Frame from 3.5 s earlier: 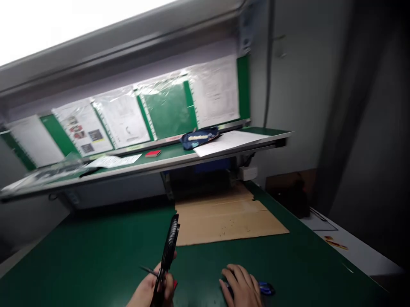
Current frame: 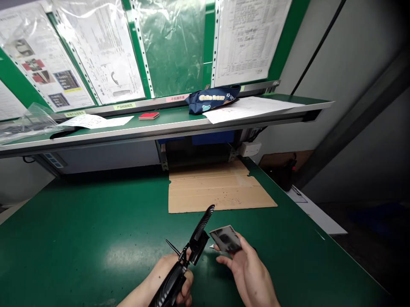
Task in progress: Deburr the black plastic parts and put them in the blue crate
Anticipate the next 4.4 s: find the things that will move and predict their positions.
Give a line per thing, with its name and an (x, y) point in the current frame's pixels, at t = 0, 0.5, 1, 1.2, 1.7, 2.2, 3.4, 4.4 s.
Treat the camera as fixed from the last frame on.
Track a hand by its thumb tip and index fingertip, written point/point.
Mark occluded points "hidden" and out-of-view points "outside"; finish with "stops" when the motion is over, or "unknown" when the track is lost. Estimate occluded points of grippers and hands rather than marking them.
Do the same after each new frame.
red and grey sanding pad: (225, 240) (223, 243) (226, 253) (220, 255) (231, 264) (223, 275) hidden hidden
thin black plastic sprue: (179, 254) (182, 254) (182, 255) (182, 256) (180, 258) (173, 250) (192, 256) (174, 228)
large curved black plastic part: (165, 288) (173, 288) (169, 289) (167, 289) (169, 292) (171, 289) hidden (176, 254)
small curved black plastic part: (202, 225) (206, 226) (207, 228) (208, 229) (205, 229) (194, 223) hidden (171, 208)
small curved black plastic part: (199, 247) (200, 247) (201, 250) (201, 251) (208, 251) hidden (204, 256) (193, 235)
right hand: (238, 238)/(223, 229) (219, 242)/(219, 241) (223, 254)/(222, 250) (215, 255)/(213, 250) (230, 255)/(226, 256) (222, 282)/(213, 272) (222, 253)/(211, 254) (193, 246)/(190, 232)

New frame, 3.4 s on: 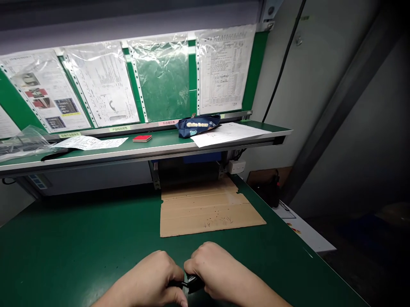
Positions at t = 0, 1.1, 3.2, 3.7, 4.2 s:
thin black plastic sprue: (182, 284) (165, 253) (117, 271) hidden hidden
large curved black plastic part: hidden (167, 284) hidden hidden (153, 291)
small curved black plastic part: hidden (162, 231) hidden hidden (182, 257)
small curved black plastic part: (195, 283) (184, 261) hidden hidden (207, 277)
left hand: (193, 299)/(168, 296) (162, 256)/(160, 267) (113, 246)/(118, 251) unknown
right hand: (213, 279)/(202, 281) (185, 273)/(181, 256) unknown

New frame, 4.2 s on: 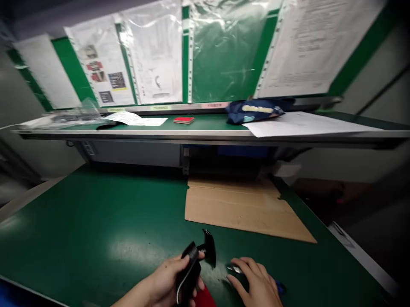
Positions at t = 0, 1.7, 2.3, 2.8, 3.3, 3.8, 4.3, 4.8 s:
blue utility knife: (277, 287) (260, 288) (234, 290) (235, 284) (266, 290) (271, 290) (271, 288) (232, 296)
large curved black plastic part: (186, 269) hidden (207, 295) (204, 283) (199, 280) (200, 281) (204, 285) (207, 285)
large curved black plastic part: (192, 283) hidden hidden hidden (213, 291) (214, 292) (216, 296) (223, 294)
small curved black plastic part: (238, 275) (203, 251) stops
right hand: (233, 277)/(232, 267) (215, 296)/(225, 305) (229, 289)/(229, 302) (238, 280)/(225, 286) (222, 301)/(221, 276) (220, 301)/(223, 278) (216, 291)/(229, 293) (230, 304)/outside

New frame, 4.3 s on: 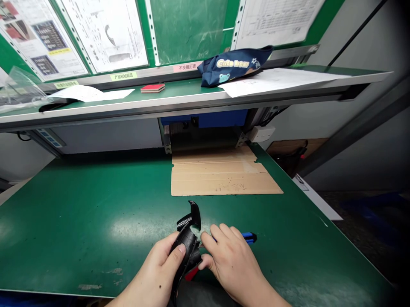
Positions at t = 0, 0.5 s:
blue utility knife: (243, 238) (210, 253)
right hand: (197, 252)/(208, 250) (205, 262)/(213, 261)

